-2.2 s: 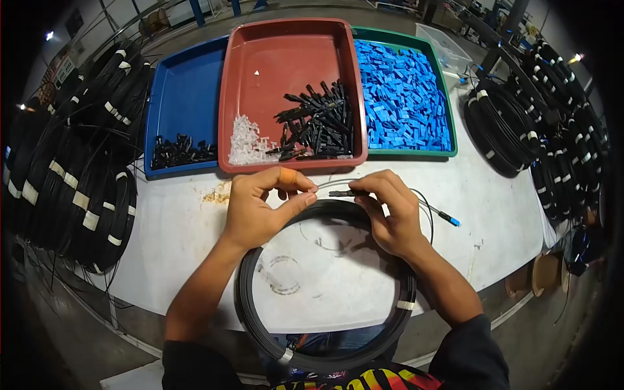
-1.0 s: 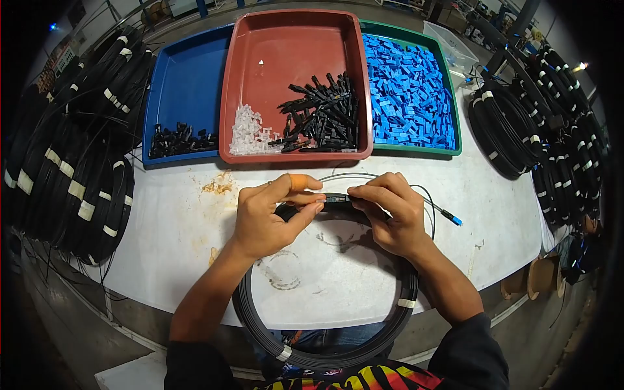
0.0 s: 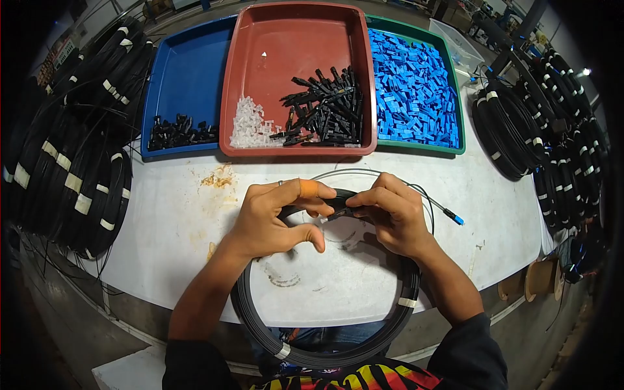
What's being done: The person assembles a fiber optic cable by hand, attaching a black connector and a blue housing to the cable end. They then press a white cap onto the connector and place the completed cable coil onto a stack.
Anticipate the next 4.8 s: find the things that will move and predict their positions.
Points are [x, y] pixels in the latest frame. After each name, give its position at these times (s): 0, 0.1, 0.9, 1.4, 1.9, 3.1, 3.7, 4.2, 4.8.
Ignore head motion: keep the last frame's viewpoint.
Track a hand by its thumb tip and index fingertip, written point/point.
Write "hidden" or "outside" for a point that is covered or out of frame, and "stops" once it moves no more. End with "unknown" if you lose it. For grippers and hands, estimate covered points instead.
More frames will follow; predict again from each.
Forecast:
coiled black fiber optic cable: [326, 279] [325, 279] [326, 280] [325, 281] [326, 280] [333, 277] [329, 279] [350, 265] [356, 245]
black connector: [338, 214] [338, 217] [335, 228] [334, 226] [333, 225] [336, 225] [334, 222] [316, 240] [316, 239]
left hand: [329, 234]/[328, 194] [329, 243]/[331, 197] [316, 243]/[338, 191] [316, 239]/[339, 189] [319, 230]/[341, 188] [319, 241]/[340, 193] [316, 241]/[333, 191] [407, 134]/[405, 124] [424, 110]/[429, 106]
right hand: [362, 213]/[352, 201] [362, 214]/[351, 204] [354, 224]/[347, 217] [355, 223]/[346, 217] [355, 223]/[346, 216] [356, 228]/[348, 218] [351, 226]/[345, 216] [339, 249]/[333, 228] [336, 247]/[327, 230]

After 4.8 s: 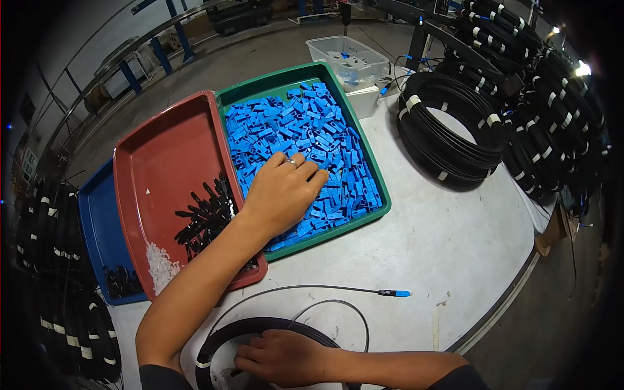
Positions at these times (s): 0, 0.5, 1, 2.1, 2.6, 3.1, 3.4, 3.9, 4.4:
coiled black fiber optic cable: [278, 365] [268, 387] outside outside outside outside outside stops
black connector: [237, 371] [230, 364] [217, 343] [228, 347] [230, 348] [233, 349] [225, 350] [234, 360] [234, 363]
blue connector housing: hidden hidden [188, 340] [211, 346] [213, 348] [210, 348] [208, 348] [217, 358] [217, 362]
left hand: [315, 188]/[320, 178] [232, 244]/[252, 220] [192, 346]/[193, 336] [220, 350]/[217, 342] [224, 352]/[219, 345] [224, 351]/[221, 344] [219, 351]/[214, 344] [228, 361]/[225, 353] [228, 365]/[224, 357]
right hand: [259, 371]/[244, 361] [264, 370]/[231, 357] [251, 347]/[221, 345] [257, 355]/[230, 351] [261, 356]/[230, 350] [258, 358]/[237, 352] [248, 360]/[225, 352] [243, 365]/[234, 362] [241, 366]/[236, 365]

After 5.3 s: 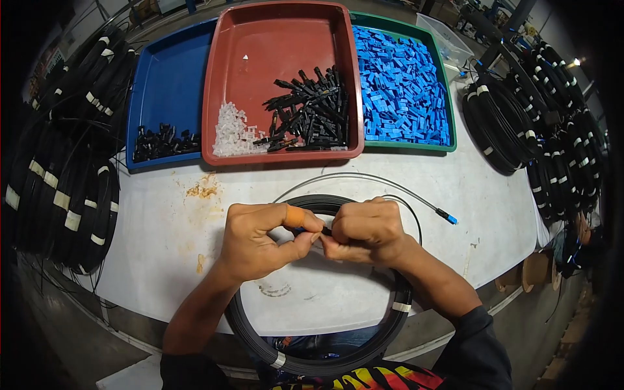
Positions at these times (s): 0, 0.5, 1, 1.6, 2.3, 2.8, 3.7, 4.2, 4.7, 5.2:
black connector: [326, 231] [320, 222] [317, 216] [337, 194] [327, 198] [324, 205] [324, 209] [327, 221] [329, 230] [325, 223]
blue connector housing: [299, 230] hidden hidden [286, 205] [286, 205] [293, 207] [307, 214] [308, 228] [310, 235] [307, 226]
small white cap: hidden hidden hidden hidden hidden hidden [294, 217] [294, 231] [297, 239] [292, 229]
left hand: [311, 234]/[313, 222] [300, 228]/[306, 218] [303, 220]/[302, 211] [298, 215]/[282, 199] [297, 215]/[269, 161] [301, 220]/[277, 177] [311, 227]/[299, 190] [312, 233]/[303, 205] [314, 239]/[311, 213] [311, 233]/[305, 205]
right hand: [324, 240]/[337, 235] [324, 232]/[329, 221] [344, 229]/[327, 214] [348, 199]/[355, 186] [347, 204]/[350, 186] [345, 207]/[379, 150] [337, 213]/[341, 200] [346, 222]/[345, 219] [350, 231]/[349, 229] [350, 230]/[341, 221]

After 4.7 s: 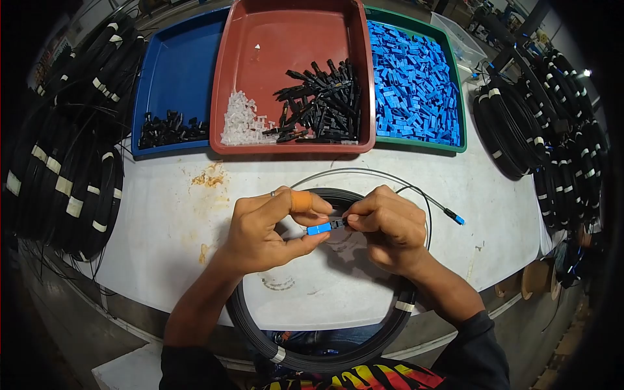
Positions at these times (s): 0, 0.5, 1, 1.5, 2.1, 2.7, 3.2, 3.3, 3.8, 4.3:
left hand: [322, 233]/[320, 207] [319, 227]/[315, 198] [325, 228]/[320, 222] [322, 233]/[318, 222] [325, 236]/[320, 226] stops
right hand: [359, 227]/[359, 225] [358, 226]/[351, 216] [340, 229]/[350, 225] [346, 222]/[350, 220] [344, 235]/[345, 229] [345, 231]/[345, 225] [345, 229]/[350, 231] [342, 238]/[348, 230] [341, 239]/[344, 227] [343, 236]/[345, 224]

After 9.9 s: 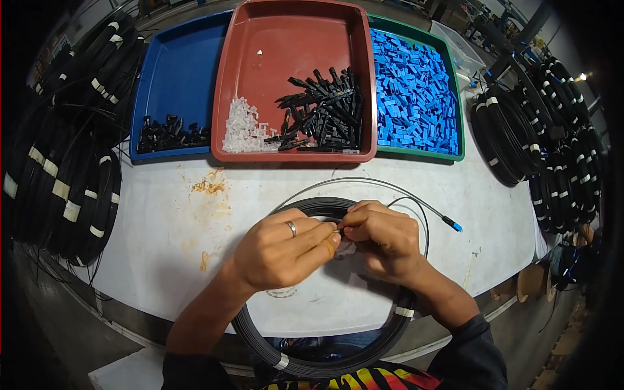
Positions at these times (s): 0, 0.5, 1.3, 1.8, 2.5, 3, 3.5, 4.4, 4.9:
coiled black fiber optic cable: [323, 289] [322, 289] [324, 289] [321, 289] [323, 289] [327, 289] [323, 291] [316, 298] [256, 377]
black connector: [340, 231] [339, 238] [340, 236] [339, 236] [338, 233] [339, 239] [337, 231] [327, 199] hidden
blue connector housing: hidden hidden hidden hidden hidden hidden hidden [313, 194] [437, 221]
left hand: [333, 242]/[328, 240] [332, 247]/[324, 241] [329, 246]/[327, 244] [330, 248]/[321, 240] [328, 241]/[327, 244] [329, 246]/[326, 243] [327, 240]/[327, 240] [284, 373]/[248, 340] outside
right hand: [355, 243]/[353, 234] [351, 241]/[353, 240] [348, 244]/[351, 241] [347, 241]/[351, 238] [357, 241]/[353, 237] [351, 247]/[352, 243] [357, 237]/[347, 231] [354, 227]/[352, 185] [330, 251]/[416, 126]

